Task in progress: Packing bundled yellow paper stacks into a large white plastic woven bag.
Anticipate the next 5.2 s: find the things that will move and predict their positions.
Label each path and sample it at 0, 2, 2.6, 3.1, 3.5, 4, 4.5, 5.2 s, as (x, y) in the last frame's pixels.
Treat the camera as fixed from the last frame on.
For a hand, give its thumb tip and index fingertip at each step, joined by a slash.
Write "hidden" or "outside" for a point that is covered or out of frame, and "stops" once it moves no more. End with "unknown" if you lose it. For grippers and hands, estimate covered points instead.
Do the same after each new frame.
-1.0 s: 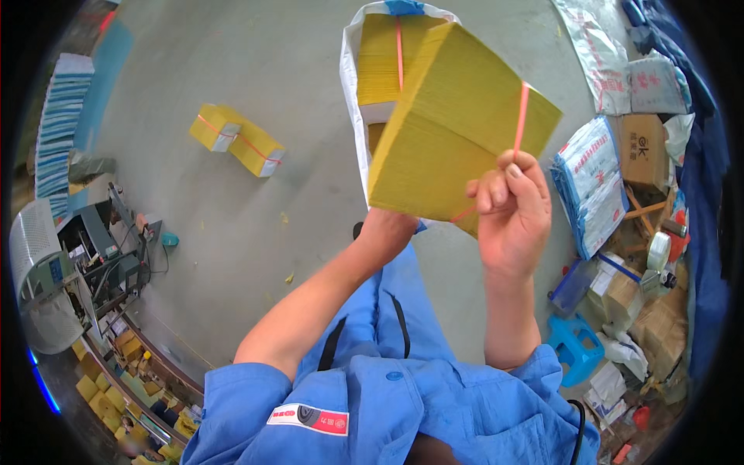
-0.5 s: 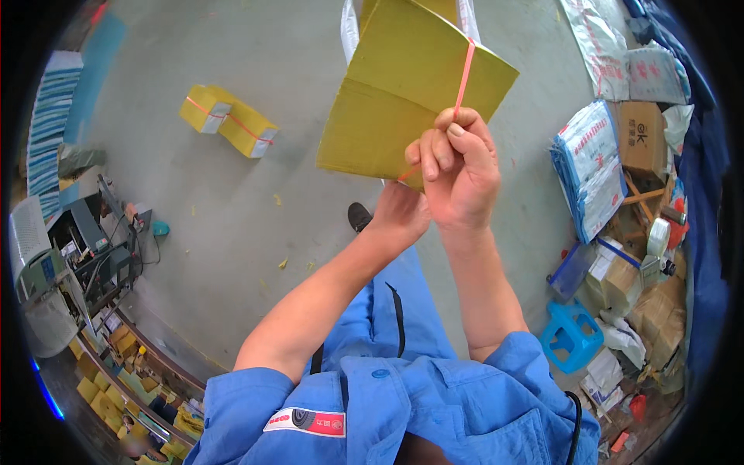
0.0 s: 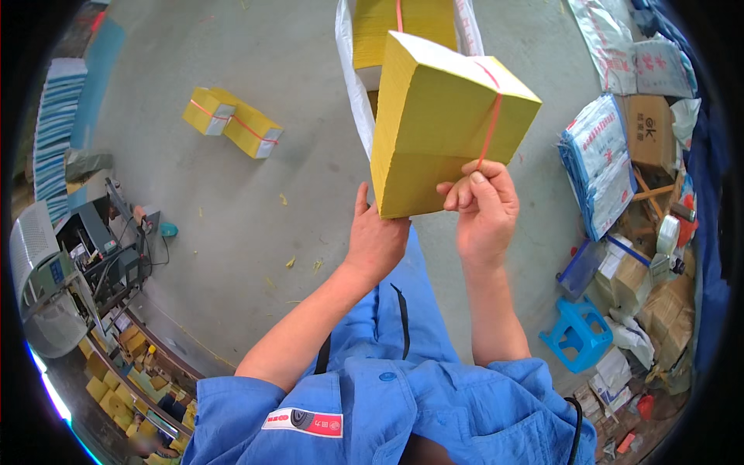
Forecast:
yellow paper bundle with red strap: (448, 122) (570, 119) (557, 46) outside outside outside outside outside
yellow paper bundle with red strap: (395, 23) (429, 100) (407, 106) (414, 106) (414, 146) (381, 140) (424, 119) (417, 111)
left hand: (401, 214)/(412, 197) (416, 131)/(422, 131) (408, 152)/(412, 153) (439, 62)/(422, 46) (461, 126)/(459, 110) (440, 76)/(446, 71) (440, 115)/(432, 84) (403, 110)/(402, 81)
right hand: (481, 174)/(473, 168) (631, 211)/(626, 193) (629, 152)/(619, 142) (643, 33)/(626, 13) (611, 12)/(594, 3) outside outside (458, 4)/outside

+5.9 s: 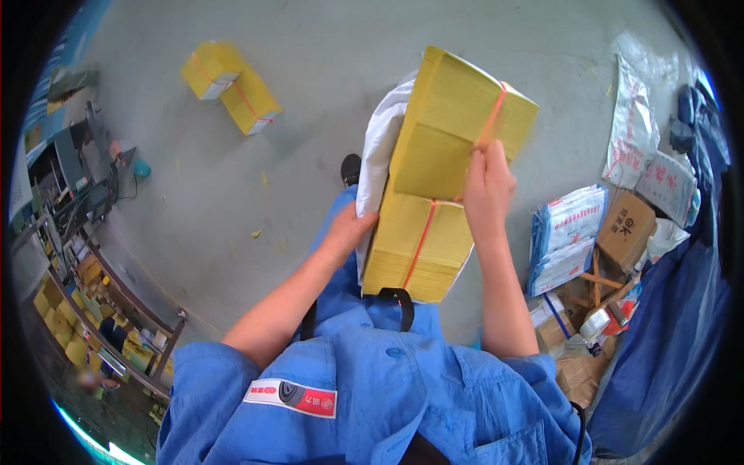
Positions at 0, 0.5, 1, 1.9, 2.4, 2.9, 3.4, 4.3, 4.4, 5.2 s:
yellow paper bundle with red strap: (462, 126) (452, 125) (462, 129) (462, 129) (462, 129) (452, 143) (441, 150) (442, 166) (438, 165) (448, 159)
white woven bag with blue stripe: (381, 180) (399, 196) (412, 187) (414, 189) (418, 179) (450, 178) (448, 169) (447, 163) (450, 166) (443, 163)
left hand: (374, 216)/(371, 202) (354, 253)/(349, 241) (357, 228)/(373, 224) (351, 242)/(348, 222) (496, 47)/(490, 37) (466, 90)/(444, 92) (462, 107)/(452, 112) (466, 124)/(467, 131) (460, 121)/(462, 126) (459, 121)/(461, 124)
right hand: (479, 152)/(475, 155) (482, 155)/(477, 144) (445, 234)/(429, 224) (447, 266)/(474, 243) (491, 139)/(503, 115) (480, 132)/(475, 124) (470, 156)/(476, 144) (480, 151)/(488, 144) (480, 162)/(491, 148) (464, 134)/(463, 134)

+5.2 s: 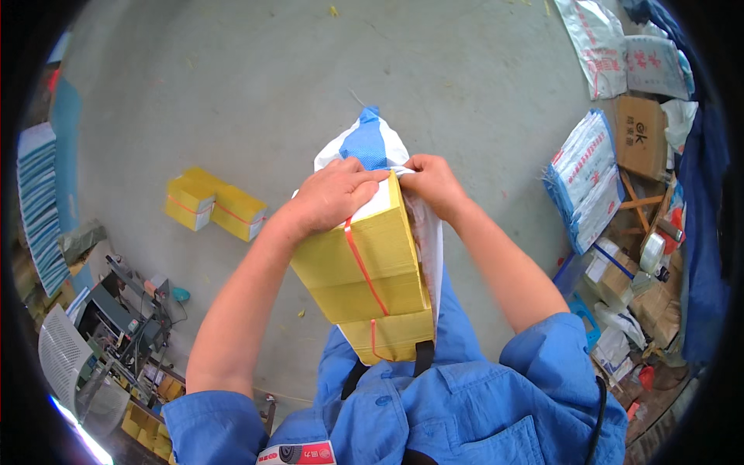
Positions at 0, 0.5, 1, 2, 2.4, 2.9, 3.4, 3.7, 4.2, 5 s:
yellow paper bundle with red strap: (358, 250) (362, 255) (367, 258) (349, 266) (361, 272) (359, 277) (360, 260) (359, 267) (370, 260) (385, 252)
white woven bag with blue stripe: (389, 221) (386, 220) (377, 222) (336, 237) (340, 231) (331, 239) (346, 239) (338, 246) (363, 241) (377, 220)
left hand: (371, 187)/(384, 178) (369, 190)/(388, 180) (377, 192)/(392, 190) (368, 193)/(370, 203) (380, 205)/(382, 208) (386, 209)/(387, 214) (384, 194)/(390, 190) (385, 204)/(394, 200) (392, 206)/(402, 203) (419, 213)/(409, 180)
right hand: (399, 179)/(399, 178) (410, 177)/(402, 170) (409, 180)/(405, 174) (395, 171)/(394, 167) (366, 170)/(375, 166) (342, 171)/(341, 164) (333, 175)/(337, 164) (324, 175)/(324, 168) (326, 190)/(324, 185) (412, 174)/(402, 167)

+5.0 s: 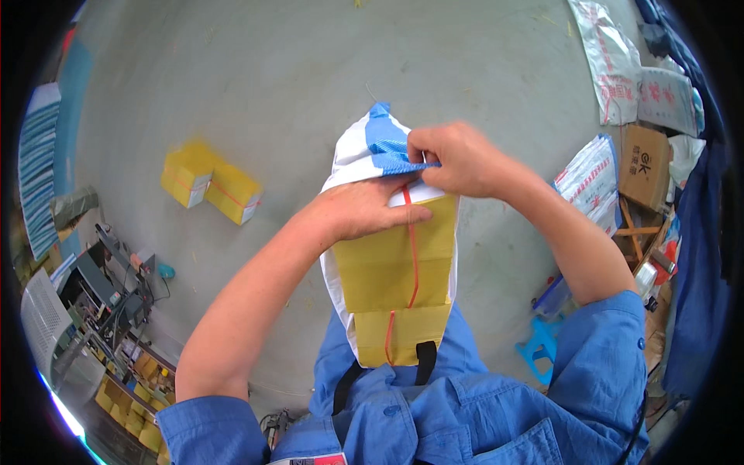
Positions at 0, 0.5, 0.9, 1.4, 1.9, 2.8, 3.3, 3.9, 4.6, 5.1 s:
yellow paper bundle with red strap: (395, 250) (401, 266) (402, 271) (407, 281) (388, 289) (385, 285) (384, 283) (386, 285) (410, 238) (392, 233)
yellow paper bundle with red strap: (400, 335) (400, 335) (400, 335) (400, 335) (400, 335) (400, 335) (400, 335) (400, 335) (404, 322) (383, 378)
white woven bag with blue stripe: (386, 215) (387, 208) (386, 210) (396, 195) (416, 191) (387, 189) (387, 178) (392, 192) (378, 239) (392, 259)
left hand: (433, 213)/(422, 178) (430, 203)/(421, 189) (431, 218)/(424, 183) (399, 235)/(397, 196) (440, 234)/(436, 200) (408, 207)/(392, 176) (386, 214)/(373, 179) (402, 206)/(390, 165) (388, 299)/(369, 270) (393, 344)/(398, 325)
right hand: (428, 172)/(418, 162) (401, 176)/(394, 168) (349, 185)/(345, 179) (307, 375)/(281, 359) (414, 249)/(411, 230) (433, 272)/(424, 254) (402, 255)/(409, 240) (407, 261)/(417, 263) (376, 266)/(356, 234) (394, 288)/(353, 275)

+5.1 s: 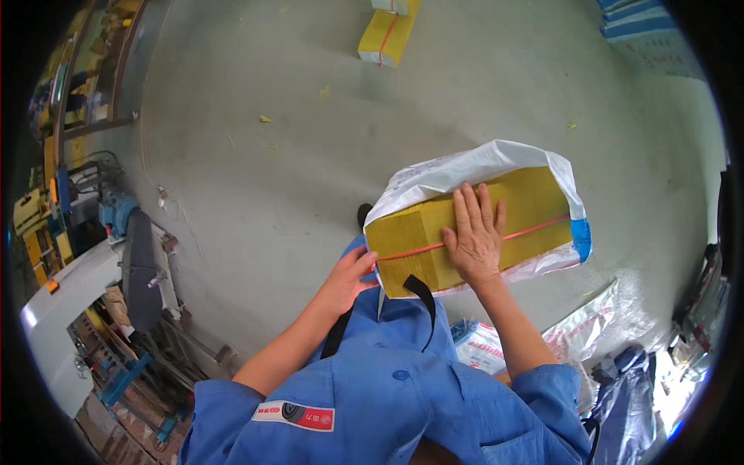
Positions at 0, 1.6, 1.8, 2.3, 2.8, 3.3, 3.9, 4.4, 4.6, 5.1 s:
white woven bag with blue stripe: (477, 219) (471, 228) (473, 229) (476, 244) (438, 245) (426, 247) (433, 229) (413, 236) (406, 251) (450, 238)
left hand: (374, 254)/(375, 249) (378, 248)/(379, 246) (377, 239)/(375, 239) (393, 263)/(388, 265) (416, 273)/(408, 277) (428, 283)/(425, 289) (443, 290)/(435, 273) (418, 308)/(414, 299) (410, 306)/(407, 297) (392, 289)/(381, 285)
right hand: (446, 231)/(458, 191) (400, 253)/(386, 238) (397, 256)/(385, 238) (404, 260)/(397, 238) (426, 261)/(420, 234) (433, 257)/(429, 236) (346, 322)/(324, 303) (399, 265)/(406, 249) (396, 234)/(398, 210) (381, 196)/(378, 189)

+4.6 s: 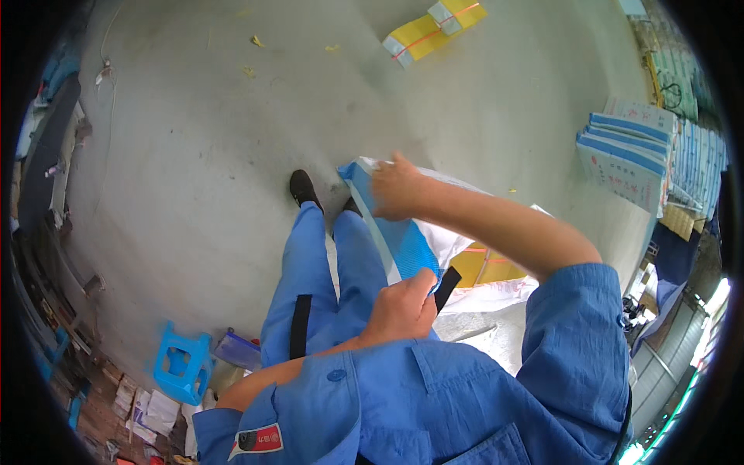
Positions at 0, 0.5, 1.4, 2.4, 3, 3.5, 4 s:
white woven bag with blue stripe: (442, 242) (489, 244) (471, 245) (426, 197) (442, 215) (449, 219) (500, 237)
left hand: (428, 295)/(430, 285) (417, 274)/(405, 267) (397, 215)/(387, 228) unknown
right hand: (385, 218)/(389, 197) (452, 184)/(451, 176) (462, 314)/(455, 299) (422, 262)/(413, 247) (448, 267)/(435, 249) (470, 276)/(460, 256) (491, 299)/(484, 289)

